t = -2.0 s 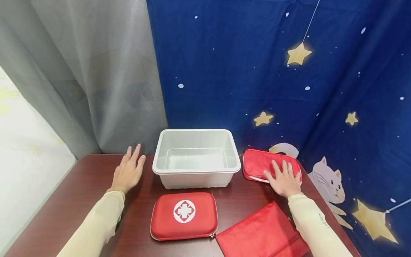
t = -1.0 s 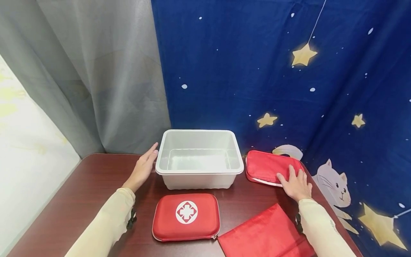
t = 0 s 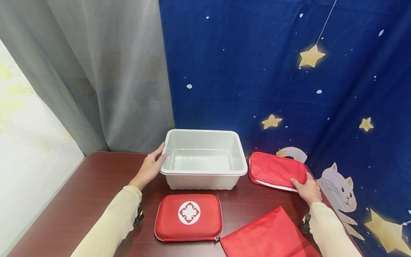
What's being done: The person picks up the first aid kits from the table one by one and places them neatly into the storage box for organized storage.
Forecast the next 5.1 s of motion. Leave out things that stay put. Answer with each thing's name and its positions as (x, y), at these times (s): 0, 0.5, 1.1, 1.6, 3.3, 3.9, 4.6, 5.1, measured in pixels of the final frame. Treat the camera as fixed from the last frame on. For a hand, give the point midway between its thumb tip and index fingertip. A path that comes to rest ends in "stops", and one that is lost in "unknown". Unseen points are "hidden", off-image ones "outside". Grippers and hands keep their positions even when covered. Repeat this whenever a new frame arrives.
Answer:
red pouch with white zipper trim: (278, 171) (278, 171) (279, 171) (280, 172) hidden (280, 173) (282, 167) (282, 162)

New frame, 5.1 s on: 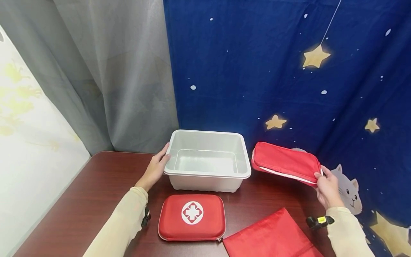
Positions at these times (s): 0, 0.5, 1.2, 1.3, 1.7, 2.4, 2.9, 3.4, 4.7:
red pouch with white zipper trim: (286, 163) (288, 159) (287, 154) (287, 153) (283, 151) (265, 149) (251, 149) (233, 150) (213, 152)
right hand: (316, 170) (318, 166) (318, 162) (317, 161) (313, 158) (295, 152) (283, 149) (264, 146) (240, 145)

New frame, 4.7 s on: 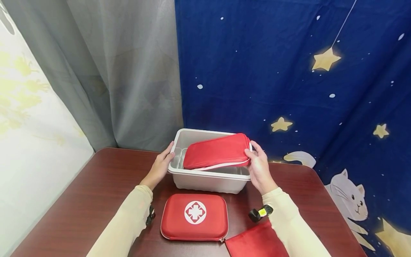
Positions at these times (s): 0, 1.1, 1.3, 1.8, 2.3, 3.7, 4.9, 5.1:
red pouch with white zipper trim: (218, 153) (209, 163) stops
right hand: (245, 146) (233, 147) (232, 147) (241, 147) (257, 149) (274, 172) (283, 192) (284, 196)

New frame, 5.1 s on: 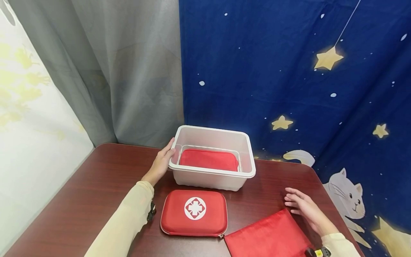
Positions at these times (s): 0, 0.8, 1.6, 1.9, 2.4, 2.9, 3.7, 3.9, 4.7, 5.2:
flat red fabric zipper bag: (272, 241) (272, 241) (276, 244) (277, 244) (275, 245) (278, 248) (276, 248) (277, 248) (280, 246) (276, 238)
right hand: (283, 194) (278, 211) (274, 218) (273, 219) (275, 224) (278, 222) (283, 224) (284, 223) (288, 215) (287, 207)

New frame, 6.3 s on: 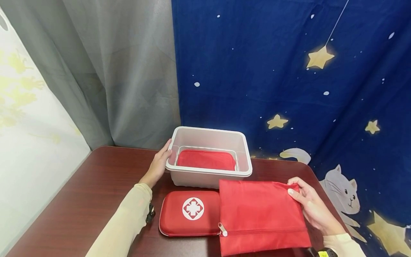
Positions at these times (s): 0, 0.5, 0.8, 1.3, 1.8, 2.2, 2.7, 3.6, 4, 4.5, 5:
flat red fabric zipper bag: (263, 217) (257, 197) (251, 185) (244, 169) (238, 159) (234, 156) (227, 153) (214, 154) stops
right hand: (285, 189) (279, 177) (275, 170) (269, 161) (265, 154) (261, 150) (255, 145) (238, 138) stops

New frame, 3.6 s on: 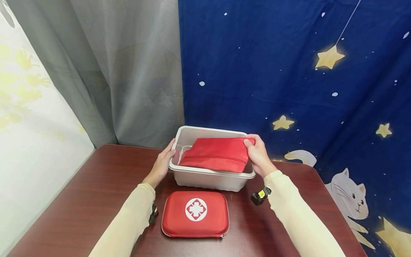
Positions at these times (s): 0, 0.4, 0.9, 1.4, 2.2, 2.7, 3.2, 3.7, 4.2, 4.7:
right hand: (242, 139) (242, 136) (242, 138) (241, 137) (247, 137) (254, 144) (258, 153) (255, 164) (251, 175) (245, 182)

